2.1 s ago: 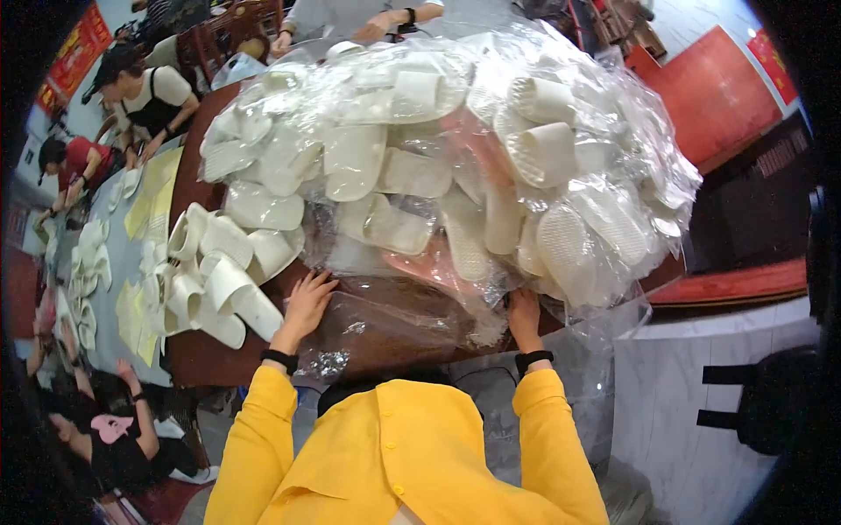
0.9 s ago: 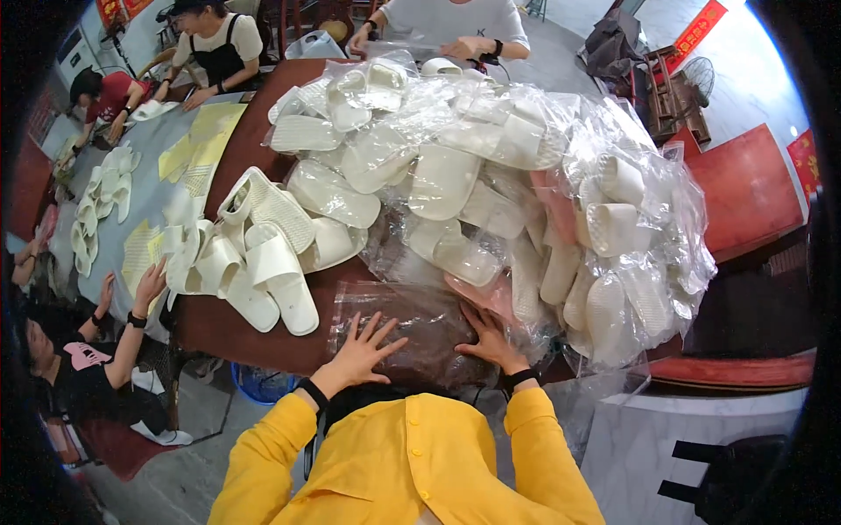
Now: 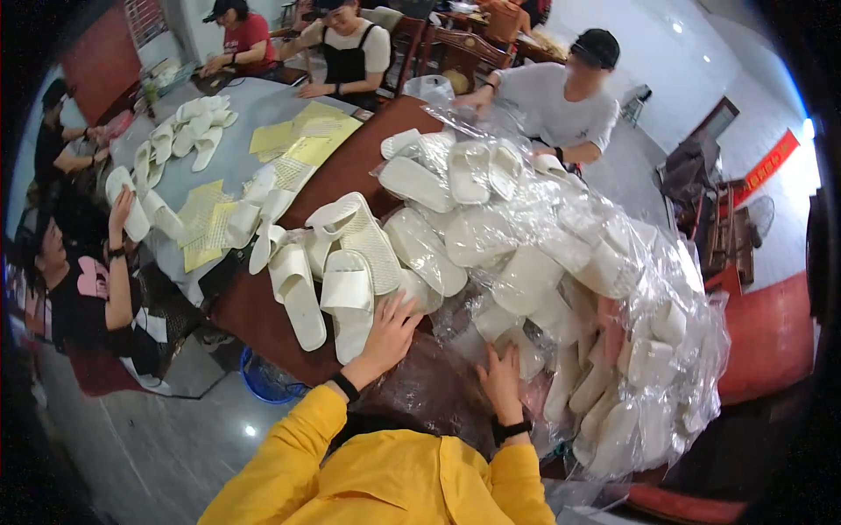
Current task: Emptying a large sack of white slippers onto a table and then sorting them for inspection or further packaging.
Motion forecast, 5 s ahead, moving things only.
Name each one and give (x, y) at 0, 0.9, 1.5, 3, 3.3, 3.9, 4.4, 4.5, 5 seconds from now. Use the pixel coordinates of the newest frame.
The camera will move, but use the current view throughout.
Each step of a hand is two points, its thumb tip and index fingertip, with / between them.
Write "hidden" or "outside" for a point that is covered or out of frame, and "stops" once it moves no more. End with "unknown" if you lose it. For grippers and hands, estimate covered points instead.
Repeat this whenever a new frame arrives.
clear plastic bag: (426, 255) (441, 278) (449, 312) (327, 220) (352, 214) (338, 187) (451, 323) (435, 360) (433, 445)
white slipper: (424, 252) (426, 266) (424, 329) (322, 255) (347, 242) (320, 236) (329, 219) stops
white slipper: hidden (488, 248) (479, 298) (303, 201) (351, 191) (318, 195) (287, 209) stops
left hand: (412, 334)/(419, 315) (390, 304)/(391, 285) (419, 329)/(411, 296) (313, 287)/(277, 254) (321, 278)/(294, 239) (360, 314)/(321, 280) (355, 346)/(360, 327) (367, 372)/(374, 358) (364, 377)/(375, 361)
right hand: (482, 369)/(492, 344) (470, 320)/(470, 307) (483, 379)/(480, 375) (368, 229)/(365, 223) (391, 198)/(391, 191) (350, 149)/(344, 126) (567, 345)/(537, 339) (562, 385)/(530, 388) (514, 495)/(518, 477)

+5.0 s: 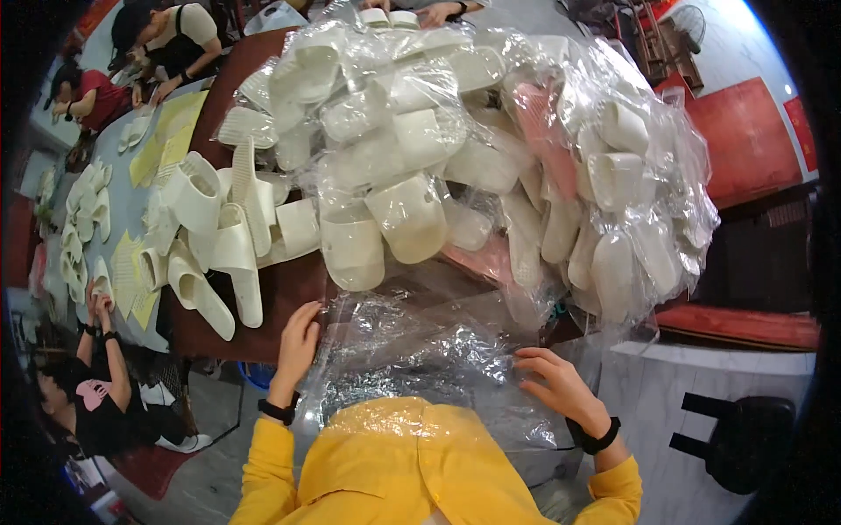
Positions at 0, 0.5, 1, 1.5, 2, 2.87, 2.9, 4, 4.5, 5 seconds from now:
clear plastic bag: (420, 361) (413, 334) (410, 322) (392, 305) stops
clear plastic bag: (381, 226) (381, 226) (381, 226) (381, 226) (384, 220) (195, 204) (189, 202) (183, 190) (218, 183) (301, 233)
white slipper: (407, 217) (407, 217) (407, 217) (407, 217) (408, 207) (228, 173) (219, 168) (195, 204) stops
white slipper: (351, 241) (351, 241) (351, 241) (351, 241) (366, 241) (197, 222) (190, 218) (211, 161) stops
left hand: (316, 326)/(317, 305) (382, 395)/(396, 348) (348, 365)/(374, 327) (355, 282)/(350, 250) (361, 242)/(369, 204) (246, 277)/(216, 248) (238, 270)/(208, 242) (238, 256)/(206, 251) (263, 233)/(268, 214) (213, 268)/(249, 237)
right hand: (525, 387)/(520, 366) (482, 349)/(480, 324) (476, 374)/(462, 331) (480, 350)/(476, 320) (428, 236)/(429, 233) (275, 221)/(285, 221) (262, 212)/(275, 214) (185, 131)/(192, 140) (205, 138)/(204, 145) (510, 203)/(503, 182)

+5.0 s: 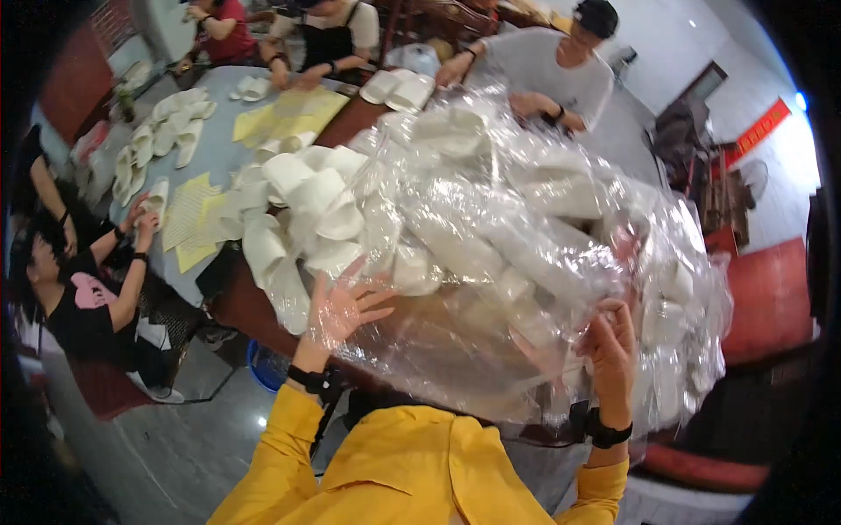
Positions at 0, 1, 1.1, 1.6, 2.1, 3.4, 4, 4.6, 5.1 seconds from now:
clear plastic bag: (467, 289) (444, 389) (438, 387) (446, 382) (450, 377) (445, 366) stops
clear plastic bag: hidden (457, 227) (457, 227) (457, 227) (457, 227) (446, 177) (399, 240) (402, 256) (376, 195)
white textured slipper: hidden (449, 242) (449, 242) (449, 242) (449, 242) (440, 196) (413, 247) (411, 278) (386, 227)
white textured slipper: hidden (479, 210) (479, 210) (479, 210) (479, 210) (447, 147) (382, 213) (400, 235) (368, 168)
left hand: (321, 268)/(366, 259) (407, 323)/(405, 303) (395, 306)/(395, 305) (426, 421)/(452, 379) (403, 412)/(442, 378) (461, 228)/(463, 207) (316, 311)/(321, 307) (353, 308)/(358, 303) (294, 244)/(299, 236)
right hand: (602, 320)/(600, 304) (518, 403)/(522, 379) (517, 404)/(522, 379) (511, 407)/(526, 381) (498, 439)/(484, 418) (503, 306)/(496, 288) (471, 186)/(470, 182) (459, 218)/(466, 203) (467, 150)/(448, 118)

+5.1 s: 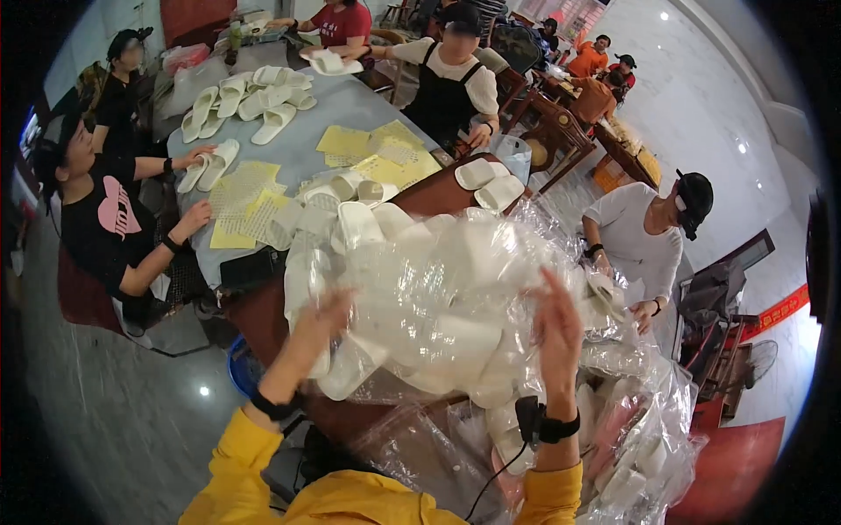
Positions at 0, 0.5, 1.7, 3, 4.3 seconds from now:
clear plastic bag: (440, 295) (450, 297) (438, 470) (444, 475) (463, 489)
white textured slipper: (440, 335) (369, 292) stops
white textured slipper: (440, 260) (414, 245) (414, 245) (414, 245) (409, 233)
left hand: (345, 305)/(350, 295) (348, 361)/(355, 354) (415, 427)/(420, 426) (350, 462)/(400, 459) (380, 253)/(390, 218)
right hand: (546, 305)/(545, 270) (488, 320)/(497, 289) outside/(475, 506) outside outside

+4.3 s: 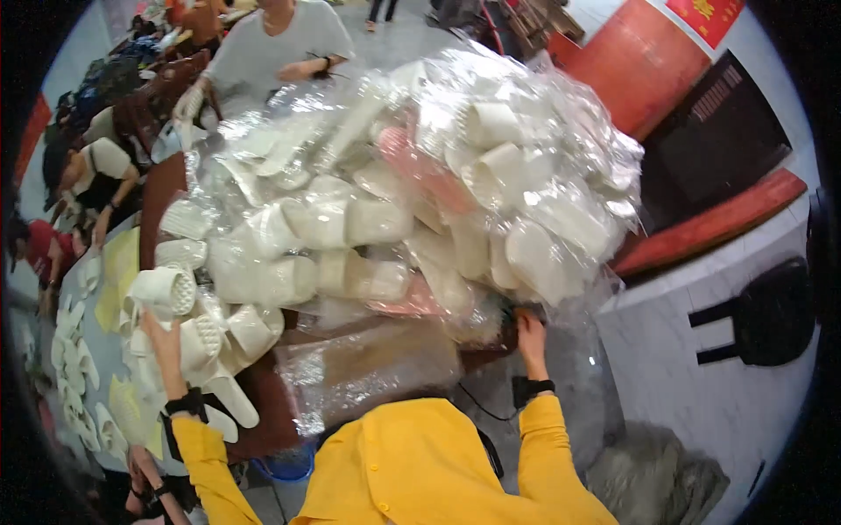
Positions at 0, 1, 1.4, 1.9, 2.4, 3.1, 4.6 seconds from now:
white textured slipper: (195, 341) (193, 326) (274, 352) (336, 336) (340, 333) (365, 336) (358, 354)
white textured slipper: (162, 293) (158, 292) (226, 339) (307, 363) (306, 360) (327, 369) (311, 360)
left hand: (173, 324)/(147, 304) (169, 304)/(162, 305) (227, 379)/(231, 361) (327, 389)/(322, 374) (321, 355)/(331, 346) (321, 384)/(294, 365) (354, 401)/(357, 376)
right hand: (522, 317)/(521, 310) (526, 331)/(533, 310) (513, 327)/(522, 314) (510, 331)/(511, 320) (510, 334)/(511, 331) (365, 367)/(373, 323) (515, 329)/(519, 320)

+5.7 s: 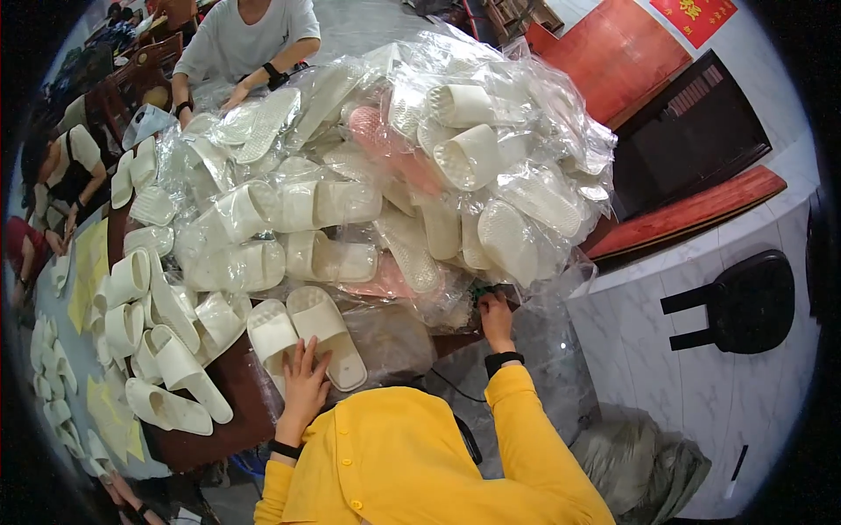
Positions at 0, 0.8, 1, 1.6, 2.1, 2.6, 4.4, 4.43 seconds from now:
white textured slipper: (279, 345) (276, 348) (272, 350) (272, 360) (282, 356) (282, 351) (293, 360) (292, 360)
left hand: (326, 386)/(329, 356) (318, 382)/(319, 361) (335, 385)/(335, 359) (309, 412)/(307, 401) (317, 422)/(314, 416) (310, 385)/(303, 385) (320, 374)/(304, 369) (320, 375)/(305, 369)
right hand: (483, 304)/(483, 296) (637, 316)/(638, 313) (421, 366)/(422, 359) (416, 317)/(420, 322) (357, 356)/(353, 356) (347, 382)/(333, 347) (267, 323)/(266, 306) (267, 323)/(266, 307)

